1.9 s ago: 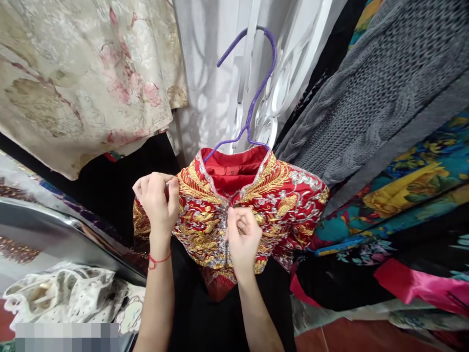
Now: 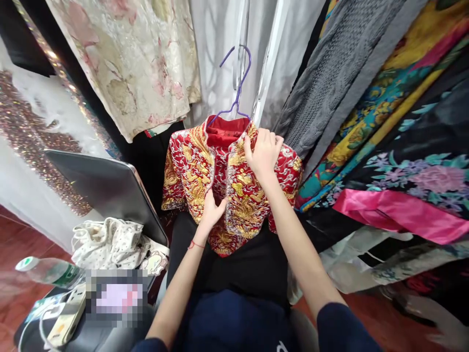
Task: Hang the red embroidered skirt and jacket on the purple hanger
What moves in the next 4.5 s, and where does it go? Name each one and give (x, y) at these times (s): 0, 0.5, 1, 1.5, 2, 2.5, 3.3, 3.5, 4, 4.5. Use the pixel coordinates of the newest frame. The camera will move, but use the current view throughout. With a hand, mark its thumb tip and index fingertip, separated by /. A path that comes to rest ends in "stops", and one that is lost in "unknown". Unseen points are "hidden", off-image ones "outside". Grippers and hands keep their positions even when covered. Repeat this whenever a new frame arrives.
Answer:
red and gold embroidered jacket: (236, 184) (243, 189) (251, 185) (262, 195) (262, 227) (274, 272) (211, 294) (207, 282) (215, 286) (218, 265)
left hand: (226, 198)/(215, 184) (179, 148)/(156, 134) (169, 127)/(174, 127) (221, 179)/(228, 177) (226, 248)/(233, 243) (290, 311)/(271, 248) (188, 259)/(193, 250) (178, 272)/(189, 246) (193, 214)/(186, 214) (218, 213)/(222, 197)
right hand: (248, 135)/(253, 134) (250, 139)/(255, 144) (255, 143)/(260, 148) (278, 152)/(287, 165) (289, 205)/(287, 219) (320, 282)/(283, 264) (241, 250)/(249, 245) (274, 235)/(278, 243) (271, 291)/(285, 286) (235, 205)/(236, 198)

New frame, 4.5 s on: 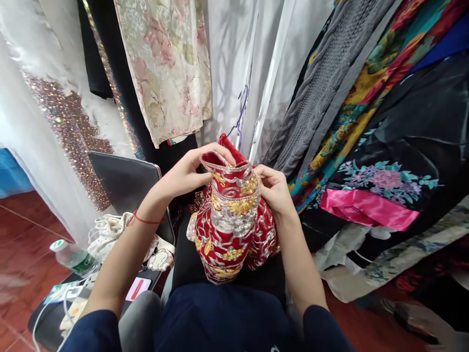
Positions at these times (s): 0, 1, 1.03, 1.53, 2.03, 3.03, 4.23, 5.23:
red and gold embroidered jacket: (231, 220) (215, 209) (211, 204) (126, 154) (131, 177) (159, 183) (120, 181) (134, 179)
red embroidered skirt: (233, 150) (233, 150) (233, 150) (233, 150) (233, 150) (233, 150) (233, 150) (236, 185)
left hand: (235, 178)/(236, 174) (188, 176)/(186, 173) (188, 176)/(186, 173) (105, 136)/(106, 130) (98, 180)/(105, 174) (172, 162)/(163, 165) (96, 172)/(89, 173) (204, 150)/(204, 157)
right hand: (242, 185)/(242, 185) (222, 168)/(221, 168) (221, 167)/(218, 166) (152, 156)/(144, 152) (150, 201)/(146, 199) (177, 199)/(183, 170) (144, 206)/(130, 199) (207, 168)/(206, 180)

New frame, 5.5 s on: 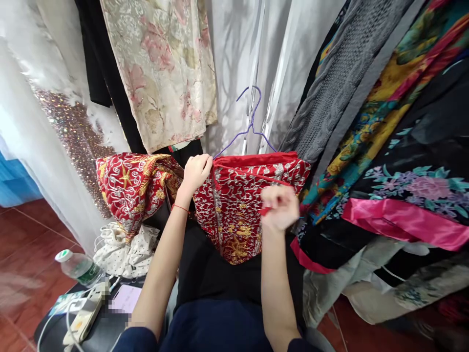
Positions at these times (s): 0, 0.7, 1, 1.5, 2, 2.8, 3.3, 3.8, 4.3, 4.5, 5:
red embroidered skirt: (245, 203) (250, 202) (251, 203) (252, 203) (248, 204) (253, 203) (252, 201) (251, 203) (247, 204) (243, 208) (240, 214)
left hand: (211, 158)/(211, 167) (218, 175)/(215, 169) (210, 166)/(214, 170) (209, 170)/(214, 170) (215, 170)/(214, 170) (215, 161)/(215, 171) (215, 159)/(215, 171) (218, 161)/(217, 170) (211, 170)/(214, 165) (191, 174)/(195, 168) (196, 182)/(197, 181)
right hand: (292, 185)/(281, 202) (224, 175)/(216, 166) (217, 181)/(224, 194) (218, 177)/(215, 166) (240, 180)/(236, 194) (214, 176)/(217, 178) (215, 176)/(213, 180) (216, 205)/(215, 213) (272, 149)/(272, 154) (268, 155)/(271, 156) (268, 177)/(275, 166)

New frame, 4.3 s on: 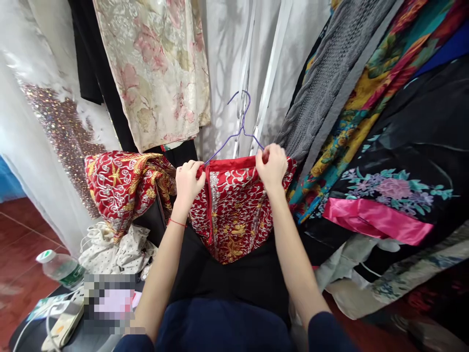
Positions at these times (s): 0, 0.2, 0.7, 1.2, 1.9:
red embroidered skirt: (236, 205) (232, 209) (229, 214) (234, 235) (230, 241)
left hand: (201, 171)/(204, 167) (181, 175)/(185, 169) (185, 182)/(187, 181) unknown
right hand: (259, 153)/(259, 157) (256, 158)/(259, 159) (256, 179)/(263, 169) (271, 202)/(278, 195) (251, 235)/(261, 227)

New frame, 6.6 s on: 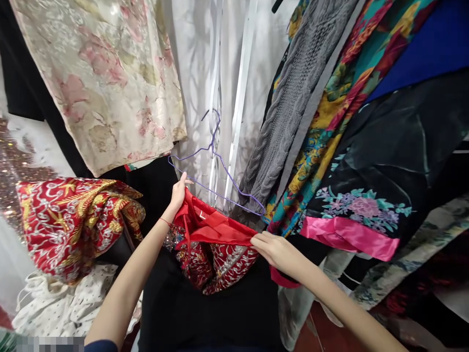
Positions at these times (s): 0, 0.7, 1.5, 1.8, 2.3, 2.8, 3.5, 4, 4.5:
red embroidered skirt: (213, 244) (219, 233) (223, 234) (219, 231) (220, 234) (220, 225) (215, 227) (219, 229) (210, 217)
purple wire hanger: (212, 152) (211, 152) (212, 153) (212, 152) (213, 152) (212, 152) (216, 150) (217, 150) (223, 150)
left hand: (185, 176)/(191, 185) (187, 189)/(190, 190) (188, 193)/(188, 196) (187, 194)/(187, 198) (189, 196)/(188, 199) (189, 199)/(188, 204) (189, 212)/(179, 202) (186, 221)/(184, 214) (152, 173)/(155, 184)
right hand: (252, 246)/(255, 253) (277, 216)/(262, 210) (283, 213)/(274, 212) (276, 200)/(271, 202) (276, 205)/(273, 207) (275, 178)/(270, 179) (237, 184)/(235, 182) (239, 184)/(238, 185) (251, 183)/(249, 183)

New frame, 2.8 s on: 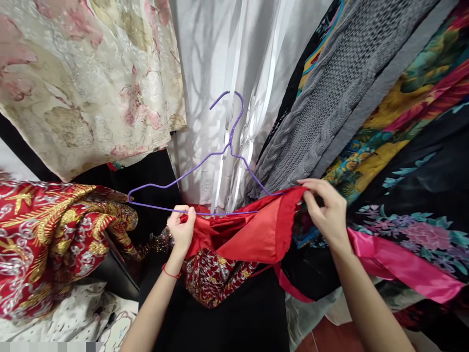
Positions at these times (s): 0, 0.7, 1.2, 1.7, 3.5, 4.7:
red embroidered skirt: (234, 246) (226, 245) (229, 243) (222, 235) (219, 233) (210, 234)
purple wire hanger: (229, 152) (232, 148) (232, 148) (241, 148) (236, 150) (233, 150)
left hand: (193, 208)/(191, 213) (192, 221)/(179, 209) (187, 228)/(184, 219) (144, 174)/(148, 188) unknown
right hand: (308, 190)/(300, 189) (257, 193)/(253, 190) (258, 193)/(255, 193) (275, 193)/(271, 192) (284, 200)/(294, 206) (187, 182)/(192, 185)

